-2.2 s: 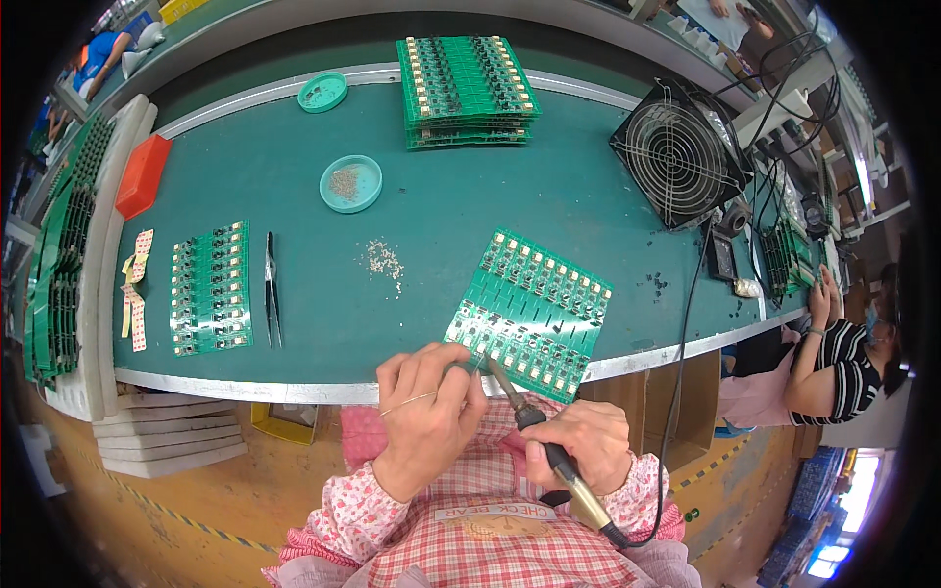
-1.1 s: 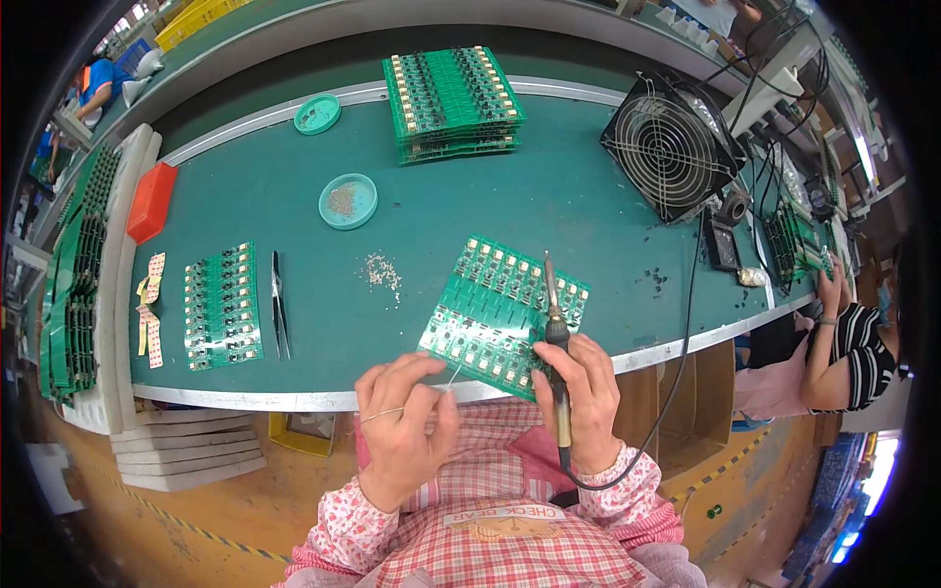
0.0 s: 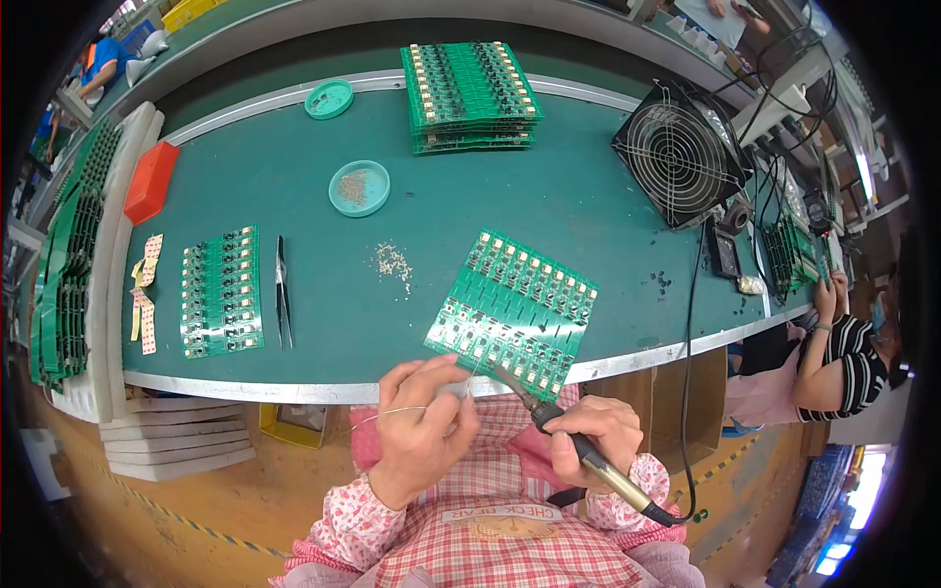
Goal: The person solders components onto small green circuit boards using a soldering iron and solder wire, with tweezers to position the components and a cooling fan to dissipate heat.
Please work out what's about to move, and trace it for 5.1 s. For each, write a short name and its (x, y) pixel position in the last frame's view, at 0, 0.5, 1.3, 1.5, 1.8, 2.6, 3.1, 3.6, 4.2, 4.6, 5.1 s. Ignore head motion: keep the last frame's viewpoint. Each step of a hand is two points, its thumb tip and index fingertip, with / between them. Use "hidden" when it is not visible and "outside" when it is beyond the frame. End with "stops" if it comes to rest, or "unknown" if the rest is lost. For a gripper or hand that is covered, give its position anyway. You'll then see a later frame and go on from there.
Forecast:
soldering iron: (582, 447) (568, 444) (561, 449) (612, 407) (614, 353) (608, 334) (611, 337) (637, 392) (591, 443) (583, 446) (554, 465)
solder wire: (412, 409) (414, 406) (416, 402) (415, 398) (414, 392) (415, 391) (416, 387) (419, 397) (424, 398) stops
left hand: (462, 399)/(455, 412) (468, 397)/(461, 403) (466, 396)/(463, 399) (465, 395)/(460, 399) (466, 393)/(456, 400) (469, 392)/(458, 400) (468, 388)/(458, 397) (470, 395)/(462, 402) (475, 395)/(473, 395) stops
right hand: (546, 433)/(554, 422) (532, 429)/(536, 422) (530, 432)/(532, 427) (575, 389)/(583, 391) (597, 329)/(591, 344) (584, 312)/(582, 329) (583, 317)/(582, 332) (631, 377)/(620, 375) (552, 429)/(562, 419) (547, 429)/(558, 419) (529, 442)/(533, 436)

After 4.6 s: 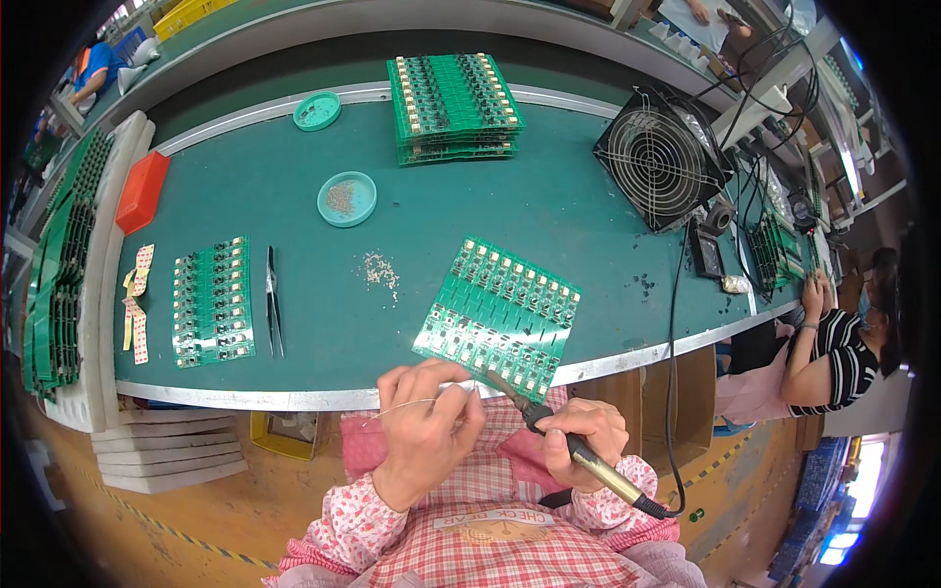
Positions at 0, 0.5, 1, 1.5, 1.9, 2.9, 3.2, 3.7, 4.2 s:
soldering iron: (572, 445) (544, 465) (599, 433) (582, 450) (574, 449) (607, 439) (613, 431) (748, 275) (634, 369)
solder wire: (415, 401) (416, 400) (414, 403) (424, 404) (425, 403) (426, 399) (426, 403) (438, 403) (461, 424)
left hand: (467, 397)/(462, 402) (467, 398)/(461, 404) (468, 400)/(463, 404) (478, 404)/(470, 408) (477, 402)/(472, 404) (476, 402)/(471, 403) (478, 403)/(472, 409) (487, 405)/(469, 412) (504, 421)/(518, 412)
right hand: (535, 430)/(546, 420) (519, 444)/(522, 438) (568, 426)/(577, 420) (550, 438)/(566, 428) (546, 436)/(558, 427) (576, 430)/(587, 424) (591, 419)/(595, 414) (740, 253)/(737, 243) (611, 370)/(617, 353)

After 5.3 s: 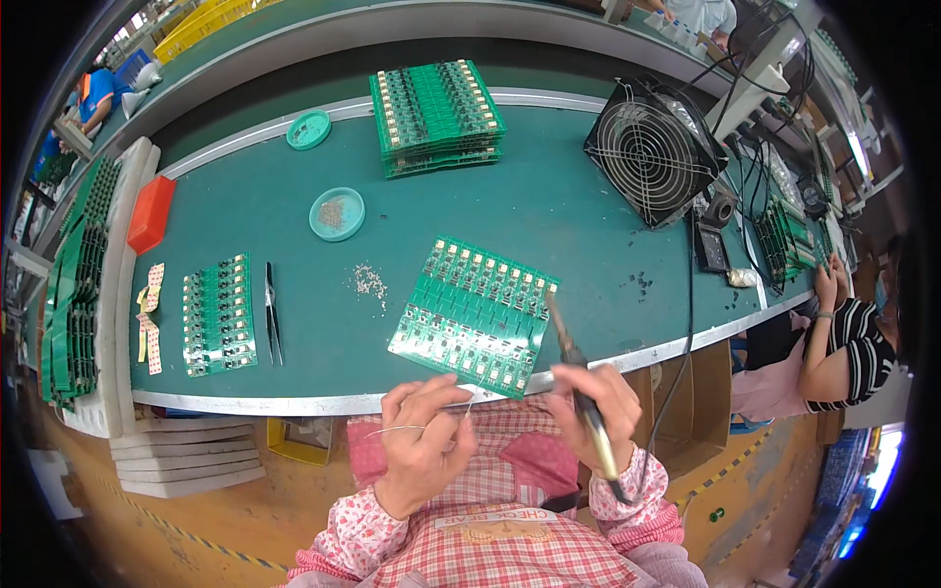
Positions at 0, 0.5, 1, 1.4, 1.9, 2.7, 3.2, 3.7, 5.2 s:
soldering iron: (582, 394) (581, 451) (571, 451) (550, 466) (558, 458) (586, 454) (577, 461) (574, 460) (613, 394)
solder wire: (413, 428) (418, 427) (420, 424) (420, 422) (420, 422) (432, 421) (432, 419) (431, 416) (433, 403)
left hand: (462, 417)/(453, 433) (465, 420)/(458, 432) (470, 415)/(463, 422) (469, 413)/(462, 422) (467, 415)/(461, 422) (479, 416)/(475, 418) (481, 414)/(475, 419) (478, 412)/(471, 418) (481, 405)/(474, 411)
right hand: (539, 401)/(557, 365) (546, 439)/(556, 430) (539, 436)/(544, 430) (533, 448)/(524, 444) (539, 448)/(535, 441) (553, 441)/(561, 433) (551, 445)/(553, 441) (545, 445)/(544, 436) (565, 385)/(574, 387)

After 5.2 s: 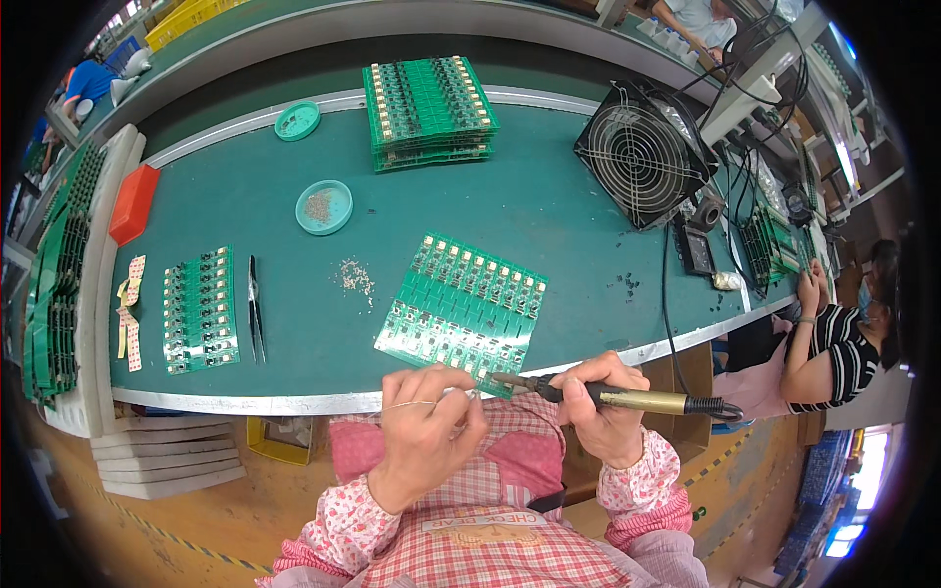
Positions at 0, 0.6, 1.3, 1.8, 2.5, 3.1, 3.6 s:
soldering iron: (603, 394) (608, 437) (599, 446) (571, 467) (617, 442) (607, 449) (588, 462)
solder wire: (421, 403) (430, 413) (432, 409) (432, 411) (439, 417) (447, 412) (446, 409)
left hand: (468, 405)/(462, 411) (480, 415)/(474, 421) (483, 411)/(476, 418) (481, 411)/(474, 418) (487, 416)/(480, 427) (493, 413)/(489, 423) (494, 410)/(488, 418)
right hand: (555, 385)/(564, 387) (583, 428)/(587, 421) (560, 434)/(571, 425) (546, 453)/(547, 442) (595, 435)/(597, 426) (582, 440)/(587, 432) (567, 455)/(569, 444)

